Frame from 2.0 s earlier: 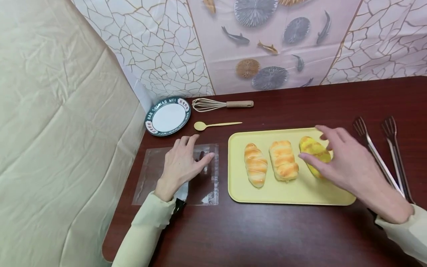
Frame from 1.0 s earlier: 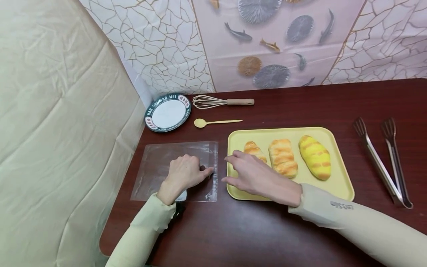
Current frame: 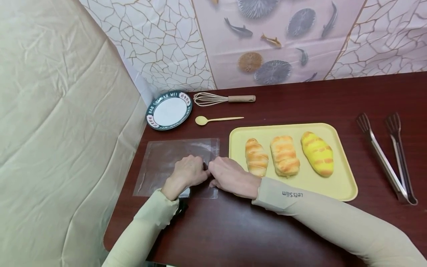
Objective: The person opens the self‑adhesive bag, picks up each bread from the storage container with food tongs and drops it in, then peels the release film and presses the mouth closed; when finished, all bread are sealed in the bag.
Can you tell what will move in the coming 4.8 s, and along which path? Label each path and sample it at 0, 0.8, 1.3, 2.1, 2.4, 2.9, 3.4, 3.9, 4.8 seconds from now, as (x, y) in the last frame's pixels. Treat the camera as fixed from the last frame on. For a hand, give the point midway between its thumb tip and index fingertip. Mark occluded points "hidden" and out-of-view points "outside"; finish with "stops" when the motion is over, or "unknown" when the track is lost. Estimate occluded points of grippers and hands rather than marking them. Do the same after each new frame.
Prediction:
clear plastic self-adhesive bag: (175, 166) (177, 165) (180, 162) (178, 162) (176, 161) (177, 161) (179, 160) stops
left hand: (208, 172) (207, 172) (208, 172) (205, 166) (203, 169) (201, 166) (197, 170) (197, 166) (199, 166)
right hand: (218, 180) (218, 181) (219, 180) (220, 172) (213, 173) (211, 176) (211, 176) (209, 177) (220, 175)

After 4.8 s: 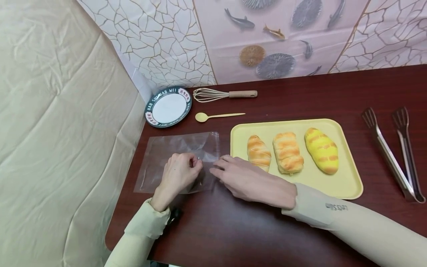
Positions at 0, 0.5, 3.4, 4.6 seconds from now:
metal food tongs: (395, 154) (395, 154) (379, 149) (286, 186)
left hand: (200, 165) (202, 164) (209, 167) (209, 165)
right hand: (222, 174) (265, 169) (388, 162) (302, 202)

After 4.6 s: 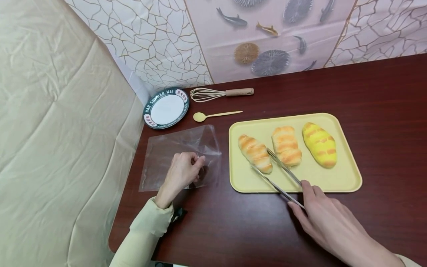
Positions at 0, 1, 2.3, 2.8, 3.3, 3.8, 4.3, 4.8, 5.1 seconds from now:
metal food tongs: (284, 182) (283, 170) (223, 156) (216, 151) (207, 149) (203, 147) (203, 147) (217, 152) (236, 152)
slim tapered orange-striped bread: (256, 154) (246, 149) (194, 149) (186, 144) (173, 140) (168, 140) (168, 146) stops
left hand: (207, 164) (201, 163) (198, 155) (199, 153) (205, 152) (206, 151) (202, 151) (198, 153) (201, 156)
right hand: (300, 196) (307, 190) (245, 167) (237, 162) (222, 158) (215, 154) (214, 155) (234, 161) (257, 166)

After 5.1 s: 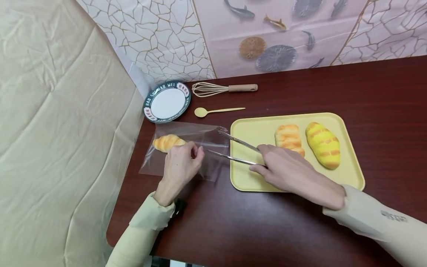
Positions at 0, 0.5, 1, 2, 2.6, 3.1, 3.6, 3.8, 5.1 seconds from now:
metal food tongs: (239, 151) (286, 161) (314, 164) (328, 171) (331, 182) (320, 178) (318, 174) (321, 173) (240, 158)
rectangular orange-striped bread: (289, 139) (289, 139) (289, 139) (289, 139) (289, 139) (290, 143) (288, 142) (289, 141) (204, 146)
left hand: (202, 153) (205, 152) (206, 154) (206, 164) (211, 159) (207, 157) (206, 159) (206, 160) (203, 158)
right hand: (260, 166) (304, 182) (331, 186) (346, 192) (349, 206) (336, 201) (338, 196) (342, 194) (262, 170)

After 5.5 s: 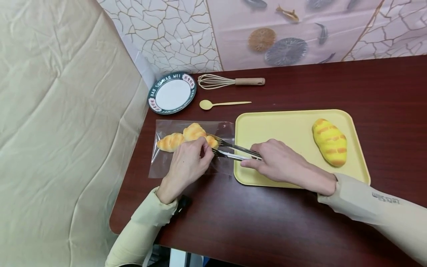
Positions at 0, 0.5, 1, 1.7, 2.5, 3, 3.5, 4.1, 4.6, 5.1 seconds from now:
metal food tongs: (236, 151) (227, 149) (233, 147) (274, 159) (345, 170) (356, 177) (367, 184) (370, 179) (366, 176) (326, 158)
bright yellow striped oval bread: (330, 142) (330, 142) (330, 142) (330, 142) (330, 142) (330, 142) (330, 142) (327, 140) (321, 139) (277, 133)
right hand: (254, 164) (243, 161) (252, 160) (294, 177) (360, 192) unknown

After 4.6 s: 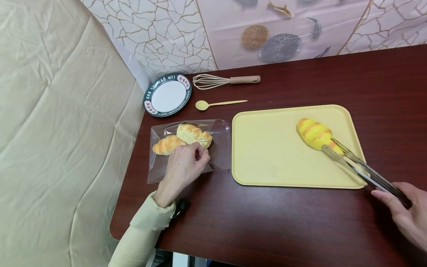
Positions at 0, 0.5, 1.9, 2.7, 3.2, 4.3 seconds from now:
metal food tongs: (364, 172) (322, 156) (246, 141) (227, 144) (218, 146) (236, 148)
bright yellow striped oval bread: (318, 136) (272, 132) (210, 143) (188, 141) (168, 151) (165, 157)
right hand: (378, 185) (348, 175) (272, 142) (252, 146) (234, 151) (262, 151)

